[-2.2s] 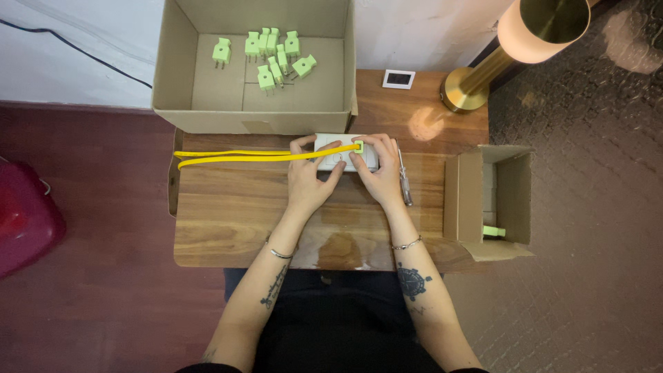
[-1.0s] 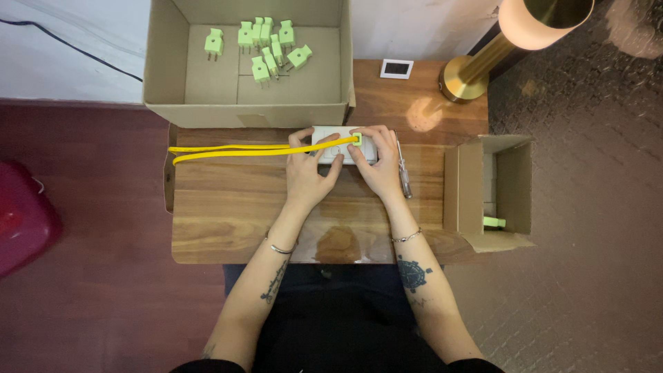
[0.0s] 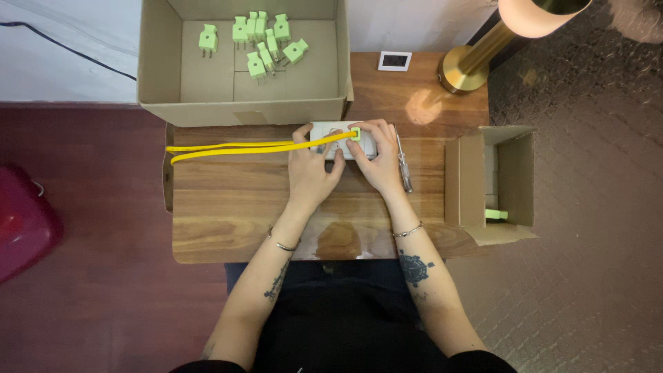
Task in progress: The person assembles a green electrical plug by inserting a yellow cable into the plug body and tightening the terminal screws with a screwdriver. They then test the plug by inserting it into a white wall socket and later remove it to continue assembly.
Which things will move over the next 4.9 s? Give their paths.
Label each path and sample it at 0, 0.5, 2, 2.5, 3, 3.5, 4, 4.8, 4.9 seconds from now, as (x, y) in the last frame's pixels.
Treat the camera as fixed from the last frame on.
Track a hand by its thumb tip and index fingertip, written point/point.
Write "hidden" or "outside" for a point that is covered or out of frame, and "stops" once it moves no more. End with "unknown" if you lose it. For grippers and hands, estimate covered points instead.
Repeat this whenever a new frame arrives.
green electrical plug: (355, 134) (355, 134) (355, 134) (355, 136) (355, 136) (360, 136) (374, 145) (365, 193) (366, 192)
yellow cable: (261, 150) (261, 150) (261, 150) (261, 150) (261, 150) (262, 149) (268, 160) (262, 182) (262, 180)
left hand: (341, 151)/(340, 132) (341, 150)/(336, 126) (340, 145)/(324, 129) (349, 156)/(336, 126) (349, 156)/(336, 126) (351, 156)/(336, 126) (352, 176)/(354, 165) (366, 205)/(367, 183) (367, 201)/(367, 183)
right hand: (347, 140)/(350, 127) (347, 141)/(351, 128) (347, 141)/(350, 128) (345, 145)/(349, 126) (345, 145)/(349, 130) (357, 145)/(359, 128) (364, 153)/(369, 132) (372, 203)/(368, 188) (376, 202)/(372, 186)

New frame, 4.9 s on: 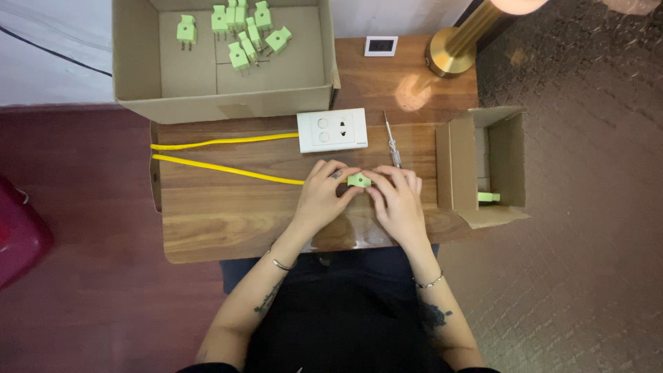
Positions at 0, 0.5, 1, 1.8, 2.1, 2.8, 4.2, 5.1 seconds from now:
clear-handled screwdriver: (392, 143) (393, 146) (399, 155) (375, 161) (374, 162) (364, 169) stops
right hand: (369, 190)/(364, 175) (389, 163)/(404, 161) (392, 159)/(402, 157) (370, 165)/(377, 159) (367, 166)/(376, 159) (361, 173)/(356, 174) (363, 175)/(367, 167) (370, 175)/(356, 160)

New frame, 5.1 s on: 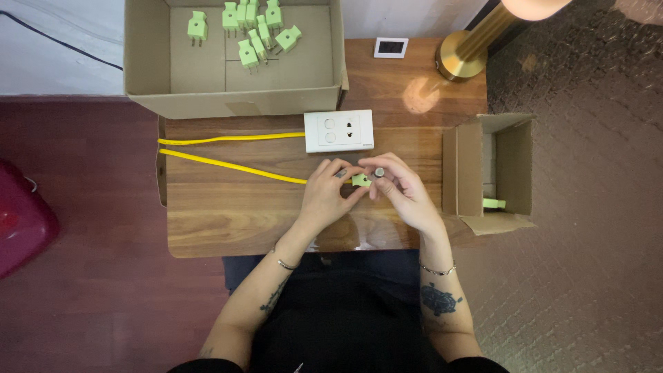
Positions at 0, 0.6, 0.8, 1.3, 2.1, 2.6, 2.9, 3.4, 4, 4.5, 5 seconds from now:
right hand: (376, 178)/(363, 162) (370, 185)/(361, 178) (364, 189)/(355, 164) (366, 186)/(365, 175) (368, 182)/(369, 173) (367, 188)/(375, 167) (367, 185)/(369, 175) (366, 187)/(373, 157) (378, 174)/(365, 162) (365, 179)/(376, 167) (365, 185)/(367, 156)

